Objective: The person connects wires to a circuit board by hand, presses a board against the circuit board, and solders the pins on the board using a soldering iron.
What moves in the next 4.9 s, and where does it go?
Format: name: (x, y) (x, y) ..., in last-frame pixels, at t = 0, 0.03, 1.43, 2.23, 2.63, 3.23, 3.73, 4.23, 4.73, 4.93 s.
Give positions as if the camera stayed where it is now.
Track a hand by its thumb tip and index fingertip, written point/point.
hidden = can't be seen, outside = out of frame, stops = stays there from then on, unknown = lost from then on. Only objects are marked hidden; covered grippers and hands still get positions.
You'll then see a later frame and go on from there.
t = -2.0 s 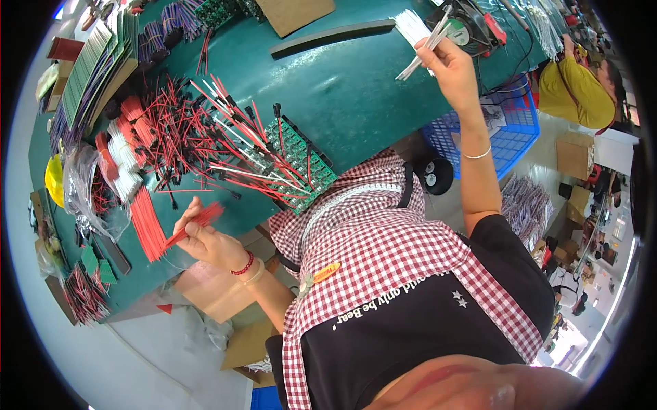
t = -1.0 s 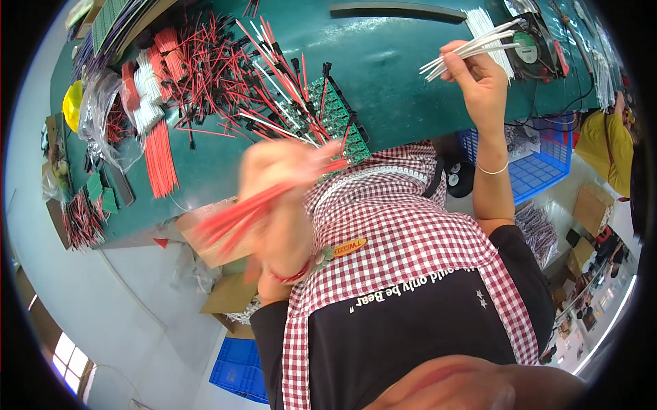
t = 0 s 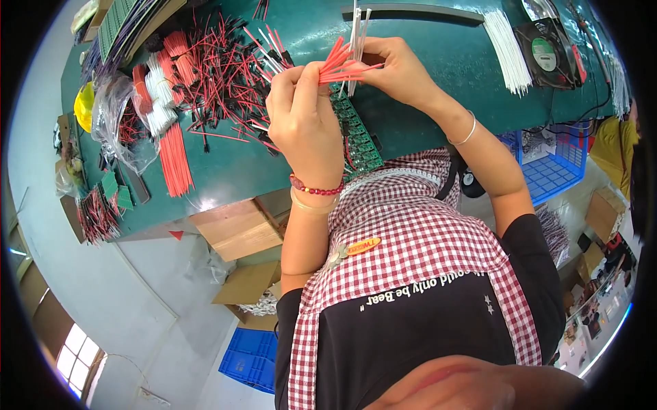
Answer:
bunch of red wires: (328, 70) (329, 70) (318, 66) (316, 63) (315, 61) (315, 60) (312, 60) (317, 67) stops
bunch of white wires: (357, 49) (357, 49) (352, 58) (357, 54) (376, 57) (357, 56) (355, 59) (346, 72) (380, 61) (383, 64)
left hand: (321, 79)/(317, 64) (323, 79)/(318, 64) (311, 75)/(307, 63) (312, 74)/(307, 62) (312, 71)/(307, 61) (313, 67)/(309, 60) (310, 68)/(304, 59) (316, 76)/(311, 66) stops
right hand: (344, 66)/(336, 62) (345, 66)/(337, 62) (343, 76)/(333, 71) (358, 74)/(344, 65) (371, 76)/(365, 75) (351, 70)/(343, 70) (349, 72)/(341, 71) (343, 83)/(335, 78) (370, 78)/(370, 78) (374, 82)/(375, 83)

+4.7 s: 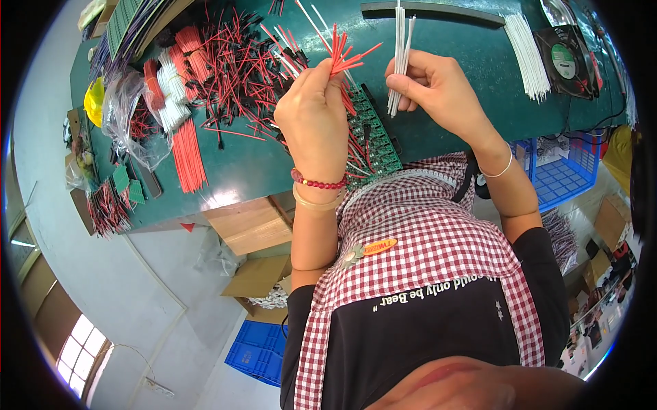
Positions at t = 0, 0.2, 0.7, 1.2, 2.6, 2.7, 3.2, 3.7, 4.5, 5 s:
bunch of red wires: (338, 66) (339, 65) (338, 64) (332, 84) (370, 104) (370, 91) (346, 82) (344, 80) (341, 73) (352, 84)
bunch of white wires: (399, 61) (402, 64) (395, 63) (389, 65) (416, 52) (408, 61) (379, 70) (375, 73) (385, 79) (382, 76)
left hand: (335, 71)/(331, 61) (337, 72)/(332, 62) (335, 76)/(332, 64) (331, 77)/(329, 66) (367, 92)/(371, 81) (364, 87)/(366, 78) (337, 92)/(336, 74) (334, 91)/(333, 73) (334, 88)/(334, 74) (344, 92)/(344, 77)
right hand: (389, 78)/(389, 78) (393, 83)/(393, 83) (382, 81)/(380, 78) (376, 81)/(374, 77) (405, 64)/(394, 62) (401, 71)/(390, 69) (371, 82)/(363, 82) (367, 88)/(359, 85) (386, 94)/(381, 84) (373, 87)/(373, 84)

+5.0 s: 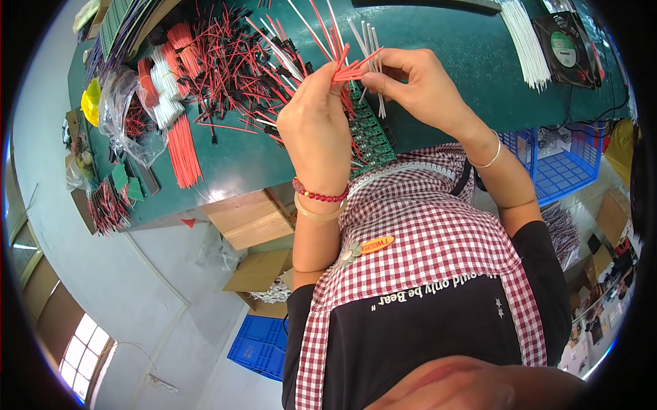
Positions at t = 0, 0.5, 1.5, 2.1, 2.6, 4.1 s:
bunch of white wires: (374, 66) (370, 80) (393, 74) (380, 76) (387, 83) (395, 87)
right hand: (365, 77)/(365, 74) (362, 88)/(361, 79) (386, 84)/(386, 85) (373, 76)/(383, 76) (379, 81)/(389, 82) (393, 89)/(402, 92)

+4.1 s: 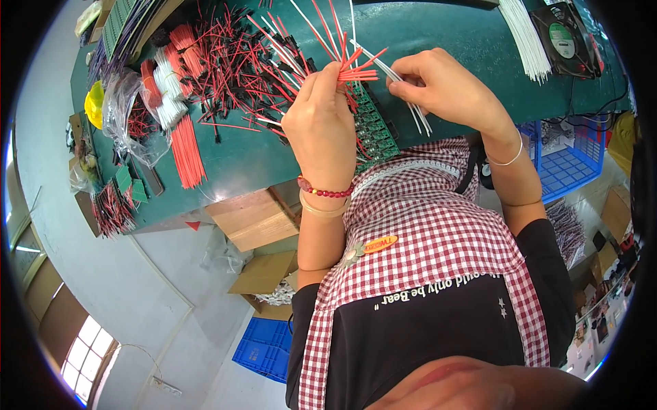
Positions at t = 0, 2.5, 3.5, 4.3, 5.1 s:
bunch of red wires: (346, 75) hidden (362, 94) (348, 91) (350, 89)
bunch of white wires: (397, 83) (407, 87) (422, 65) (387, 73) (374, 83)
right hand: (395, 86)/(405, 89) (401, 89)/(409, 93) (409, 76)/(403, 75) (380, 80)/(381, 73) (373, 91)/(371, 81)

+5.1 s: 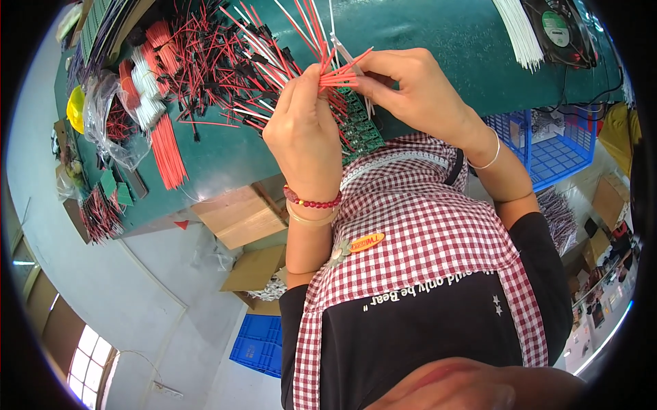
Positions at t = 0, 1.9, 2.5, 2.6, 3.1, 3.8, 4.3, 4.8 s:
bunch of red wires: (331, 79) (339, 88) (342, 84) (342, 90) (334, 115) (349, 102) (351, 101) (346, 96)
bunch of white wires: (356, 72) (361, 79) (382, 72) (381, 72) (382, 77) (400, 77) (391, 87) (382, 99)
left hand: (315, 85)/(314, 66) (325, 97)/(327, 75) (326, 96)/(329, 66) (328, 99)/(330, 68) (328, 116)/(335, 89) (338, 107)/(339, 84) (338, 109)/(338, 83) (336, 107)/(329, 68)
right hand: (355, 80)/(353, 70) (354, 93)/(355, 79) (369, 84)/(374, 75) (368, 83)/(373, 75) (370, 84)/(375, 78) (385, 88)/(391, 79) (373, 95)/(380, 86) (364, 115)/(372, 102)

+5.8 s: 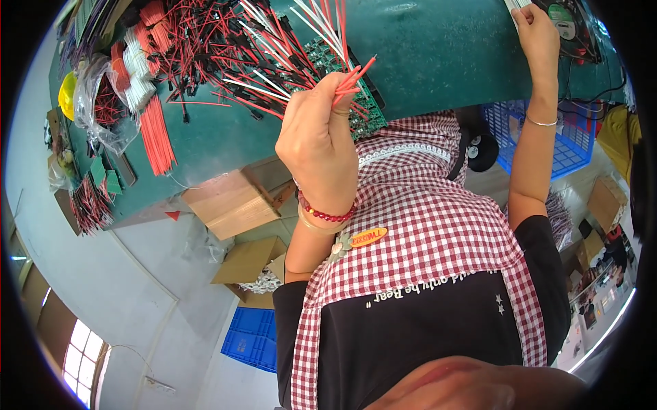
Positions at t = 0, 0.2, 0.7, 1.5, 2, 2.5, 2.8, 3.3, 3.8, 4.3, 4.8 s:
pair of white wires: hidden hidden (530, 43) (528, 33) (530, 35) (532, 44) (489, 56) (435, 70) (415, 75) (412, 77) (382, 82)
left hand: (352, 91)/(341, 77) (348, 91)/(339, 78) (347, 87)/(339, 74) (345, 92)/(338, 74) (344, 92)/(340, 74) (347, 94)/(344, 77) (350, 90)/(343, 77) (343, 88)/(337, 75) (344, 88)/(336, 77) (348, 89)/(338, 75) (339, 88)/(329, 63)
right hand: (520, 15)/(528, 19) (521, 10)/(527, 16) (530, 20)/(529, 18) (523, 15)/(521, 17) (528, 19)/(526, 23) (532, 30)/(527, 26) (486, 53)/(481, 48) (424, 82)/(424, 74) (402, 86)/(403, 79) (400, 87)/(401, 79) (384, 94)/(376, 69)

